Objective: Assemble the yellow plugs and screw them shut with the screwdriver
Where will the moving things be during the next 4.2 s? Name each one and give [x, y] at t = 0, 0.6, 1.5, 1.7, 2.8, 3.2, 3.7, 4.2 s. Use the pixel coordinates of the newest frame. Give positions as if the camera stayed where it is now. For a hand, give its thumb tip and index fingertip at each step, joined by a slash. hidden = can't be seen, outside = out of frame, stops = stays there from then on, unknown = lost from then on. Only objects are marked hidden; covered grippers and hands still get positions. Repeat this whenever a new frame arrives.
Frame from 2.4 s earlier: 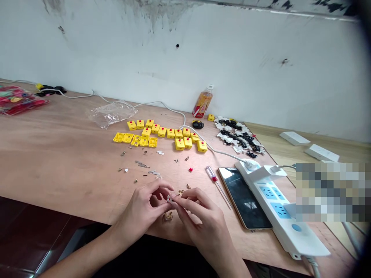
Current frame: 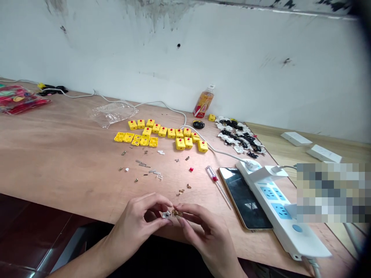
white switch with red button: [166, 215] [178, 216] [177, 221] [176, 220] [180, 215] [180, 216] [180, 213] [187, 213]
brass contact piece: [176, 212] [197, 217] hidden hidden hidden hidden hidden hidden
left hand: [170, 217]/[172, 212] [185, 223]/[185, 206] [177, 220]/[182, 212] [176, 214]/[177, 216] [171, 223]/[176, 222] [171, 221]/[176, 222] [173, 218]/[178, 220] [145, 145]/[146, 146]
right hand: [182, 220]/[176, 212] [196, 219]/[193, 212] [180, 224]/[176, 218] [182, 220]/[175, 219] [187, 215]/[181, 218] [184, 220]/[178, 209] [182, 220]/[177, 205] [186, 216]/[181, 211]

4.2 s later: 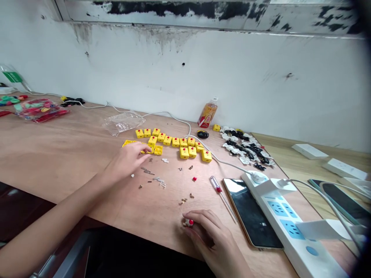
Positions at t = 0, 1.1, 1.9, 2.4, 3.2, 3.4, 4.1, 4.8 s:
open yellow plug housing: [158, 150] [175, 219] stops
white switch with red button: [189, 222] hidden hidden [179, 222] stops
left hand: [150, 153]/[151, 154] [167, 229]/[176, 230] [167, 232]/[174, 231] [167, 232]/[176, 228] [152, 174]/[159, 181] [153, 173]/[156, 179] [187, 227]/[181, 230] [181, 228]/[182, 223]
right hand: [188, 225]/[183, 220] [188, 227]/[178, 221] [186, 235]/[170, 215] [187, 225]/[178, 220] [193, 223]/[184, 215] [194, 223]/[184, 215] [194, 231]/[188, 230] [193, 229]/[184, 229]

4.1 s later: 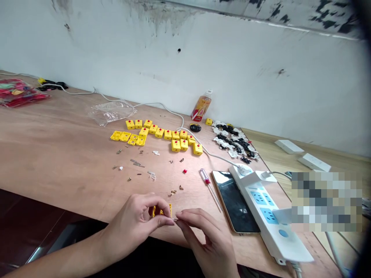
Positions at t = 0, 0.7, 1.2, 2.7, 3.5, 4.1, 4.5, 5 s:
left hand: [174, 218]/[169, 221] [169, 219]/[171, 214] [169, 220]/[171, 214] [159, 213]/[167, 215] [158, 218]/[164, 211] [160, 219]/[162, 209] [119, 145]/[120, 147] [133, 173]/[137, 173]
right hand: [182, 222]/[175, 221] [181, 219]/[172, 219] [182, 220]/[168, 226] [179, 218]/[176, 217] [178, 211]/[168, 210] [182, 217]/[168, 207] [181, 214]/[176, 196] [181, 214]/[171, 211]

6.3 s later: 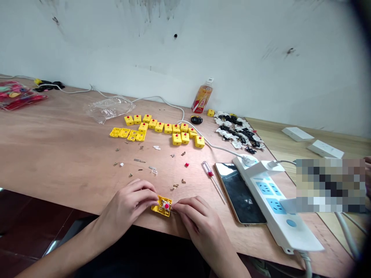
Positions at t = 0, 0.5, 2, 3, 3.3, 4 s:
open yellow plug housing: [162, 205] [163, 207] [163, 208] [162, 211] stops
left hand: [157, 198]/[160, 202] [153, 195]/[159, 197] [154, 208]/[161, 208] [152, 207]/[158, 213] [152, 210]/[157, 216] [153, 208]/[158, 217]
right hand: [182, 208]/[170, 207] [183, 211]/[171, 207] [178, 219]/[167, 212] [172, 219]/[161, 205] [167, 223]/[160, 209] [168, 221]/[160, 210]

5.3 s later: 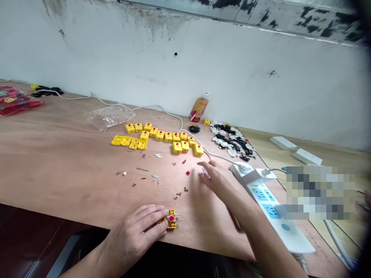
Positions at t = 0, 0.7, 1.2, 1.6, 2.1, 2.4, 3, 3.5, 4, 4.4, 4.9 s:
red-handled screwdriver: [205, 172] [193, 148] [192, 148] [206, 170] [206, 206] [188, 203] [178, 207] [175, 203] [174, 203] [175, 202] [174, 205]
left hand: [164, 229]/[172, 223] [162, 229]/[172, 225] [163, 229]/[174, 224] [167, 205]/[169, 195] [173, 202]/[175, 209] [170, 227]/[169, 208] [165, 225]/[169, 215] [164, 223]/[169, 216] [163, 222]/[168, 213] [192, 269]/[177, 216] [191, 272]/[176, 219]
right hand: [204, 167]/[196, 164] [195, 142]/[196, 137] [194, 143]/[194, 137] [214, 167]/[224, 157] [220, 208]/[238, 205] [197, 205]/[209, 197] [183, 210]/[182, 201] [175, 208]/[182, 203] [175, 207]/[173, 194] [179, 207]/[175, 193] [174, 213]/[178, 203]

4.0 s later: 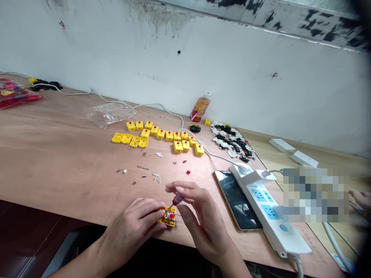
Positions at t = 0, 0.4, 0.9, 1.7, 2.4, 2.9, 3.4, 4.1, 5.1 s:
red-handled screwdriver: [176, 202] [177, 201] [176, 204] [176, 206] [174, 200] [176, 198] [199, 146] [201, 169] [190, 214]
left hand: [164, 221]/[168, 212] [192, 267]/[177, 215] [190, 270]/[176, 217] [181, 266]/[175, 216] [179, 266]/[174, 216] [178, 267]/[175, 213] [181, 256]/[171, 209] [163, 211]/[160, 183] [164, 225]/[165, 216]
right hand: [176, 206]/[175, 193] [180, 206]/[178, 192] [175, 212]/[181, 202] [175, 212]/[181, 204] [176, 207]/[178, 198] [179, 202]/[186, 199] [197, 143]/[209, 141] [206, 166]/[228, 163] [194, 215]/[216, 215]

